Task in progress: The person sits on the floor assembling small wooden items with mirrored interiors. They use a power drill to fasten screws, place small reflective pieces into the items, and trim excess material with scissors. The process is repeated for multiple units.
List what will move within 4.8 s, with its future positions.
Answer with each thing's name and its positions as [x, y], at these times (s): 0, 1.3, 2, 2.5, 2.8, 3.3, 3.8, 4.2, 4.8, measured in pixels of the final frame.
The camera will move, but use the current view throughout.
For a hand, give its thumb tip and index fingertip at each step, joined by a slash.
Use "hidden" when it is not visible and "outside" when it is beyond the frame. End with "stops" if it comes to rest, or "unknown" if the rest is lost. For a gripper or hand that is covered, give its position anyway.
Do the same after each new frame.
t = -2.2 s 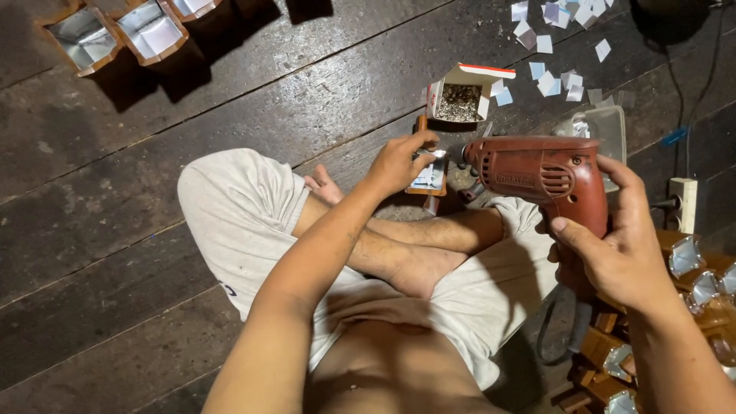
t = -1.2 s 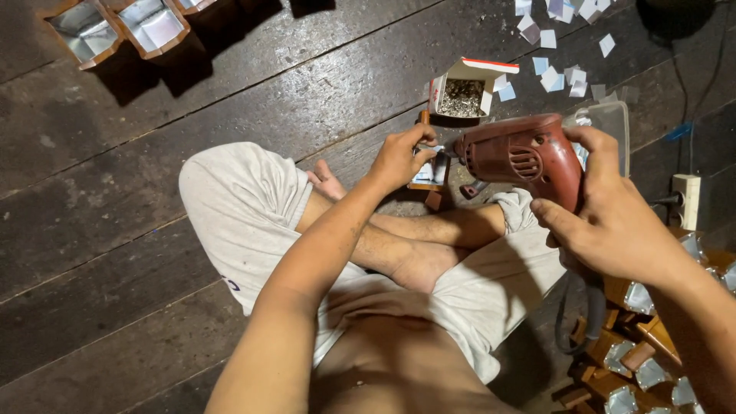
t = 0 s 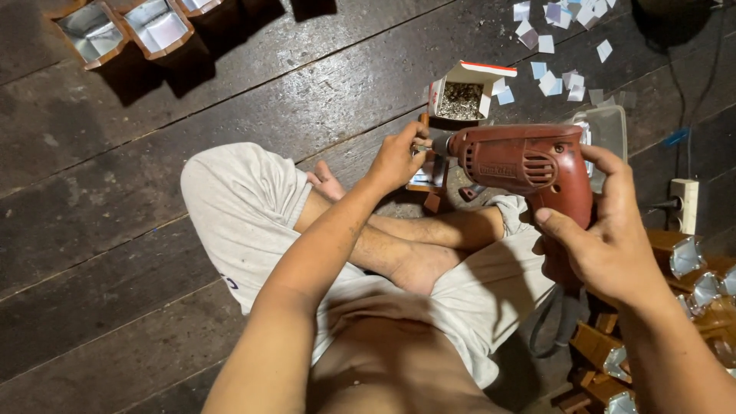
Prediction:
red power drill: [524, 163] [513, 165] [508, 165] [500, 166] [580, 192] [570, 326] [522, 322] [533, 334] [537, 321]
left hand: [424, 154]/[427, 138] [421, 154]/[425, 139] [422, 155]/[426, 140] [420, 152]/[426, 138] [434, 155]/[425, 144] [430, 158]/[426, 154] [419, 156]/[419, 156] [420, 156]/[421, 159] [428, 157]/[426, 161]
right hand: [541, 216]/[581, 150] [530, 215]/[565, 155] [525, 213]/[559, 159] [513, 213]/[548, 156] [592, 253]/[649, 193] [568, 307]/[568, 297] [517, 339]/[514, 349] [526, 341]/[525, 347] [537, 325]/[562, 328]

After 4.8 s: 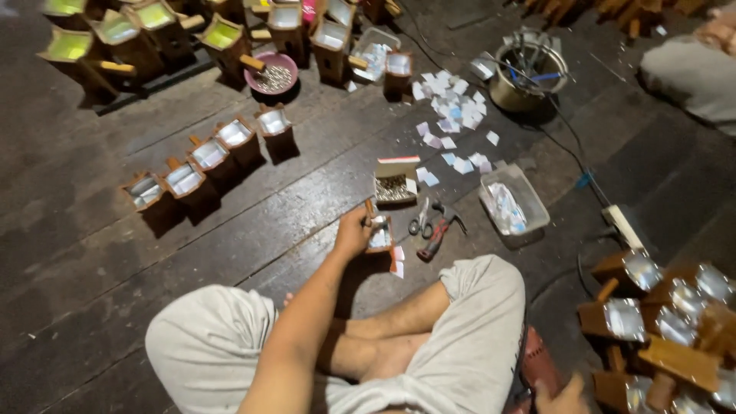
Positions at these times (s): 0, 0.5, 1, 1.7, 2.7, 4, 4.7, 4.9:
red power drill: [537, 366] hidden hidden hidden hidden [488, 306] stops
small hammer with red and black handle: [438, 233] [438, 233] [438, 233] [438, 233] [438, 233] [399, 232] [399, 224] [399, 225]
right hand: [535, 367]/[567, 368] [392, 188]/[393, 181] [390, 189]/[393, 185] [389, 187]/[389, 186] [383, 214]/[384, 213] [400, 248]/[399, 224] stops

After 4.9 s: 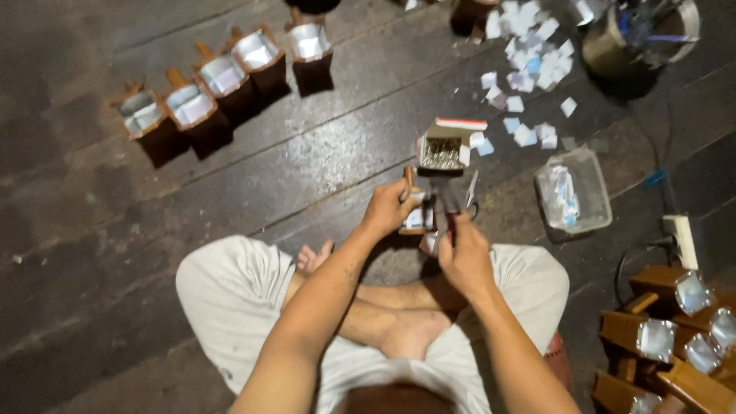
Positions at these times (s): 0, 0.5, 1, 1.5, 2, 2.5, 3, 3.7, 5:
small hammer with red and black handle: [450, 213] [475, 208] [500, 201] [498, 202] [496, 203] [493, 203] [493, 203] hidden [431, 214]
right hand: [447, 234]/[451, 209] [460, 223]/[472, 201] [491, 198]/[504, 185] [434, 143]/[431, 139] [436, 151]/[440, 139] [431, 172]/[427, 167] [412, 194]/[411, 192] [462, 192]/[484, 191] [425, 235]/[432, 211]

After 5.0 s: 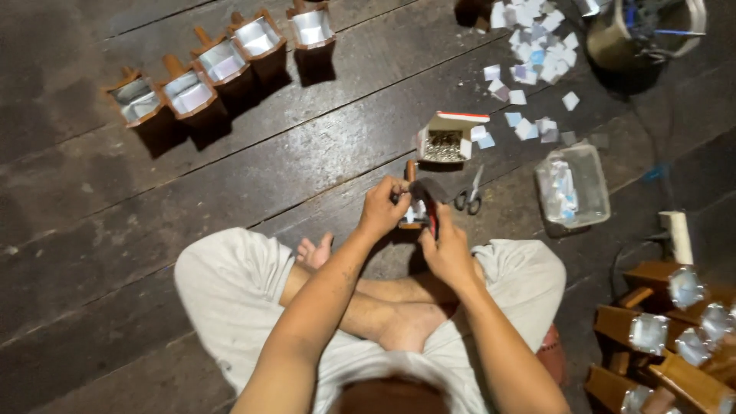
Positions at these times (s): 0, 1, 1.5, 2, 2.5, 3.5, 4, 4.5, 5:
small hammer with red and black handle: [431, 214] [503, 212] [492, 219] stops
small shiny metal strip: hidden hidden hidden [407, 197] [409, 197] [417, 196] [409, 200] [416, 200] [423, 199]
left hand: [406, 199]/[395, 199] [401, 210]/[405, 188] [407, 206]/[410, 194] [404, 206]/[405, 185] [405, 201]/[407, 187] [404, 203]/[404, 196] [410, 206]/[407, 190] [412, 203]/[412, 191] [419, 202]/[424, 189]
right hand: [425, 235]/[432, 211] [504, 202]/[519, 198] [429, 204]/[430, 185] [417, 194]/[424, 194] [422, 203]/[419, 198] [421, 201]/[425, 197] [418, 202]/[421, 198] [427, 199]/[426, 195] [425, 198]/[429, 193]

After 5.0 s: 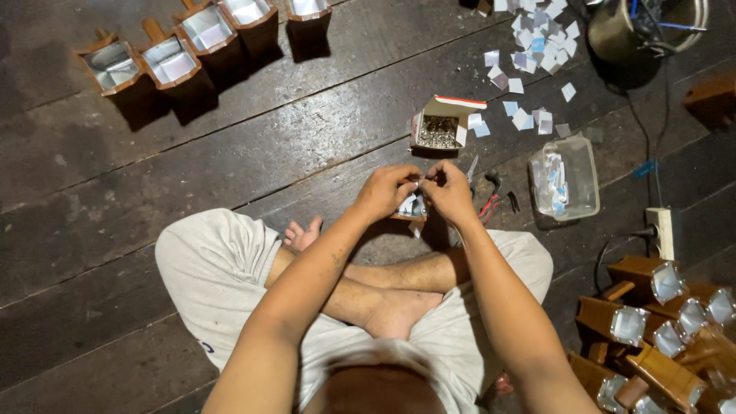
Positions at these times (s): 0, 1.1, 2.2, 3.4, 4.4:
red power drill: [503, 384] [554, 341] outside [450, 177] [432, 177]
right hand: [421, 180]/[426, 175] [558, 370]/[548, 357] outside [513, 232]/[539, 170] [489, 227]/[510, 167]

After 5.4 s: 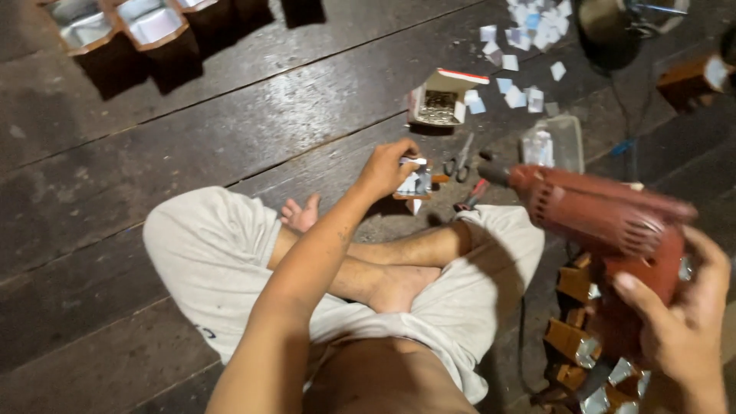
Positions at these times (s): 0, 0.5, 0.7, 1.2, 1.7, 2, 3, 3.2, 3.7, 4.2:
red power drill: [604, 221] [513, 359] [512, 351] stops
right hand: [617, 283]/[674, 230] [512, 354]/[509, 340] [519, 336]/[520, 335] [442, 121]/[442, 108] [428, 112]/[431, 107] [438, 122]/[442, 115] [417, 162]/[416, 161] [420, 159]/[419, 158] [419, 160]/[425, 145] [421, 157]/[420, 154]

